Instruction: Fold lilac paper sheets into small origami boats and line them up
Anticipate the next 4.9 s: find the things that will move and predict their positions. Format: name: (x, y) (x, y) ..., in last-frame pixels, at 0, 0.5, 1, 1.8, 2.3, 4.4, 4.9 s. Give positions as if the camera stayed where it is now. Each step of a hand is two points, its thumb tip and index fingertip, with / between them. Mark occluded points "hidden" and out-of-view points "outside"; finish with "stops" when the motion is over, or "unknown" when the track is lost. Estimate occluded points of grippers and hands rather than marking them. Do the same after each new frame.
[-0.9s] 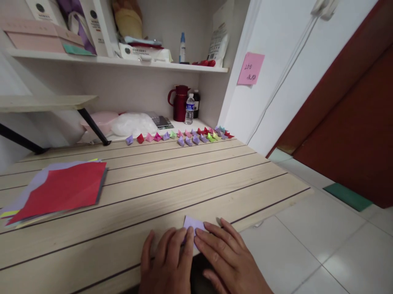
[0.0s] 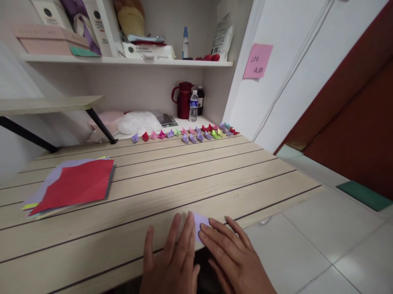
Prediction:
folded lilac paper: (200, 227) (200, 230) (200, 231) (201, 232) (199, 230) (212, 242) (190, 238)
left hand: (179, 256)/(195, 226) (187, 245)/(194, 227) (189, 240)/(193, 230) (189, 232)/(192, 231) (188, 228)/(187, 232) (197, 226)/(199, 229) (186, 221)/(190, 226)
right hand: (216, 254)/(200, 237) (218, 236)/(202, 220) (210, 230)/(203, 222) (207, 217)/(206, 221) (203, 215)/(208, 219) (218, 246)/(216, 232) (209, 253)/(195, 236)

